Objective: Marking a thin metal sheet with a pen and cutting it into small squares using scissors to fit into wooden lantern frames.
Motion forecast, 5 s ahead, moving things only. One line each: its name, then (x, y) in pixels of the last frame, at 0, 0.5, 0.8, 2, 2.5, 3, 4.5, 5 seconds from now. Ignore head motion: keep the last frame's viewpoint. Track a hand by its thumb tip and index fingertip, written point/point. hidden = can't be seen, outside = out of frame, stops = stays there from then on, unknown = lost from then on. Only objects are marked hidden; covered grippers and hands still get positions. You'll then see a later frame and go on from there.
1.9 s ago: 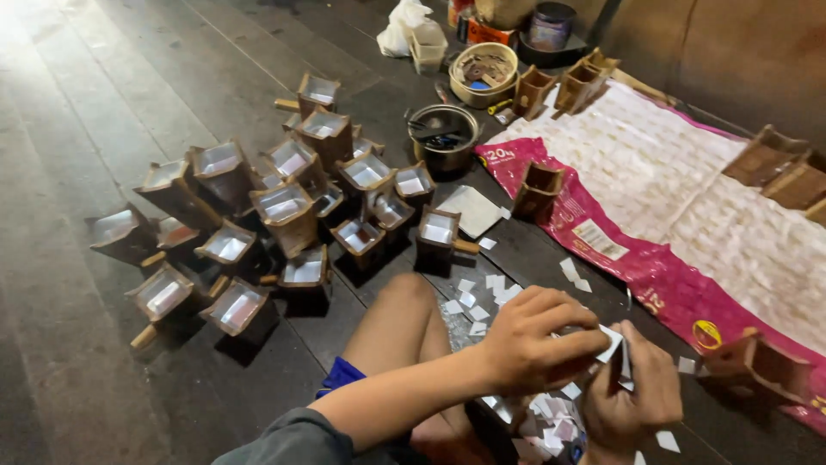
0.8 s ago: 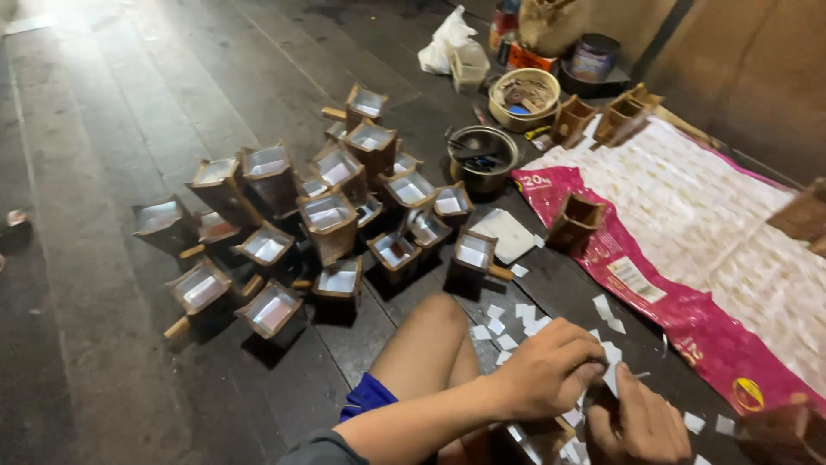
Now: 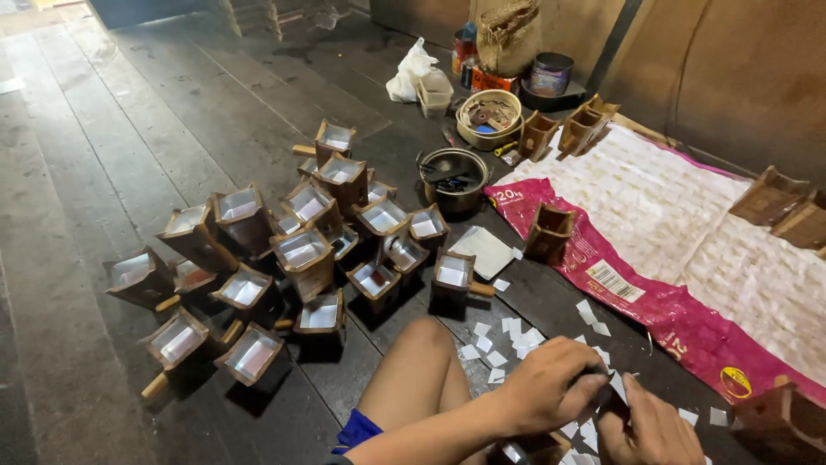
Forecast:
thin folded metal sheet: (616, 390) (624, 393) (630, 396) hidden hidden (641, 415) (659, 422) (648, 425)
left hand: (598, 381)/(602, 369) (608, 387)/(611, 377) (613, 391)/(615, 383) unknown
right hand: (618, 410)/(629, 381) (626, 422)/(638, 383) (627, 426)/(641, 388) unknown

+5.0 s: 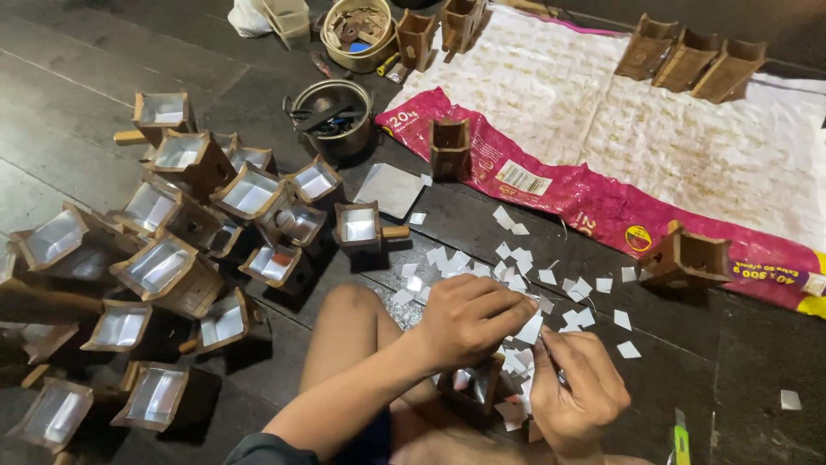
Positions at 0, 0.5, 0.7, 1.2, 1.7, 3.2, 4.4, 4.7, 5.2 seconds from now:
thin folded metal sheet: (530, 328) (532, 323) (539, 328) (543, 329) (542, 330) (546, 342) (551, 327) (567, 335) (567, 327)
left hand: (524, 311)/(529, 304) (523, 307)/(528, 300) (525, 315)/(537, 302) (527, 323)/(542, 307) (520, 322)/(544, 307) (532, 340)/(551, 317) (541, 342)/(544, 310) (550, 344)/(562, 326) (554, 337)/(566, 321)
right hand: (537, 344)/(542, 332) (543, 345)/(550, 330) (545, 351)/(553, 336) (550, 353)/(556, 343) (551, 354)/(558, 342) (554, 358)/(558, 350) (570, 341)/(576, 305) (584, 350)/(587, 328) (583, 350)/(586, 329)

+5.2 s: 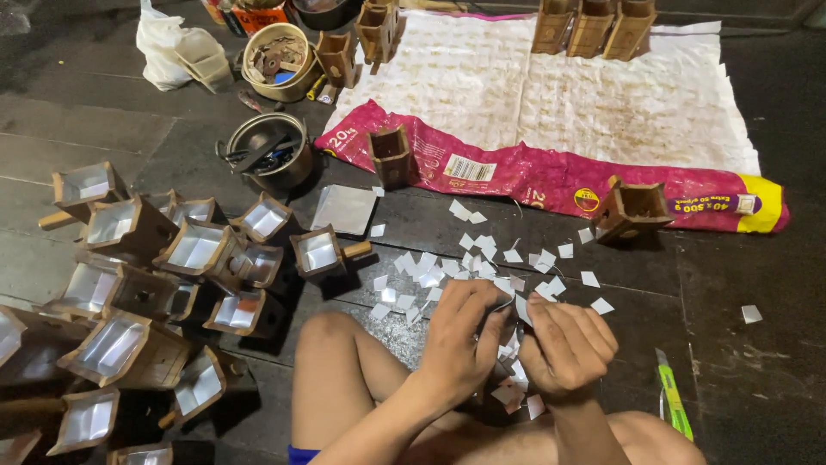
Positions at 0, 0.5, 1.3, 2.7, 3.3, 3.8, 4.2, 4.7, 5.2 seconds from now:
thin folded metal sheet: (512, 305) (515, 319) (516, 322) (495, 328) (505, 334) (499, 325) (487, 316) (488, 312) (478, 296)
left hand: (501, 317)/(507, 300) (503, 324)/(509, 310) (509, 331)/(513, 320) (483, 344)/(488, 306) (496, 324)/(500, 319) (472, 308)/(478, 290) (453, 280)/(469, 252) (426, 270)/(472, 255) (427, 317)/(449, 255)
right hand: (533, 322)/(530, 302) (530, 320)/(529, 308) (531, 316)/(528, 310) (512, 324)/(513, 312) (513, 342)/(513, 330) (545, 301)/(527, 290) (521, 315)/(523, 287) (523, 316)/(534, 280) (525, 322)/(537, 272)

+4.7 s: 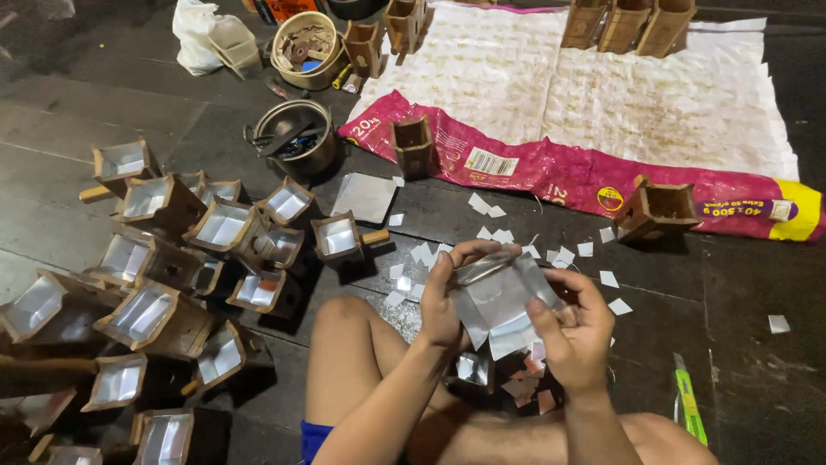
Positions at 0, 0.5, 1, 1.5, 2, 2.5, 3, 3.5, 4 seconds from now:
thin folded metal sheet: (502, 301) (493, 283) (534, 310) (602, 344) (621, 371) (540, 345) (499, 327) (493, 319) (488, 320)
wooden lantern frame: (470, 369) (470, 369) (470, 369) (474, 338) (465, 325) (472, 321) (479, 326) (477, 327) (471, 323)
left hand: (442, 255)/(488, 244) (442, 300)/(466, 241) (523, 403)/(527, 298) (477, 377)/(477, 310) (458, 340)/(455, 304) (508, 346)/(462, 307) (505, 364)/(466, 309) (488, 349)/(469, 318) (475, 341)/(467, 331)
right hand: (536, 307)/(549, 272) (539, 313)/(553, 264) (523, 363)/(563, 271) (579, 382)/(654, 326) (606, 412)/(671, 354) (521, 386)/(586, 314) (499, 364)/(509, 290) (500, 350)/(498, 292) (498, 346)/(490, 298)

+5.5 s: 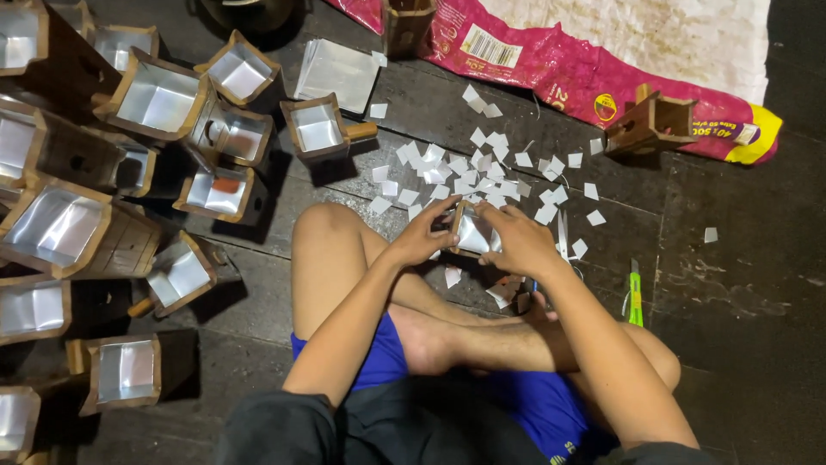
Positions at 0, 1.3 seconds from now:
left hand: (460, 238)/(460, 195) (476, 252)/(483, 208)
right hand: (485, 262)/(481, 214) (508, 265)/(515, 246)

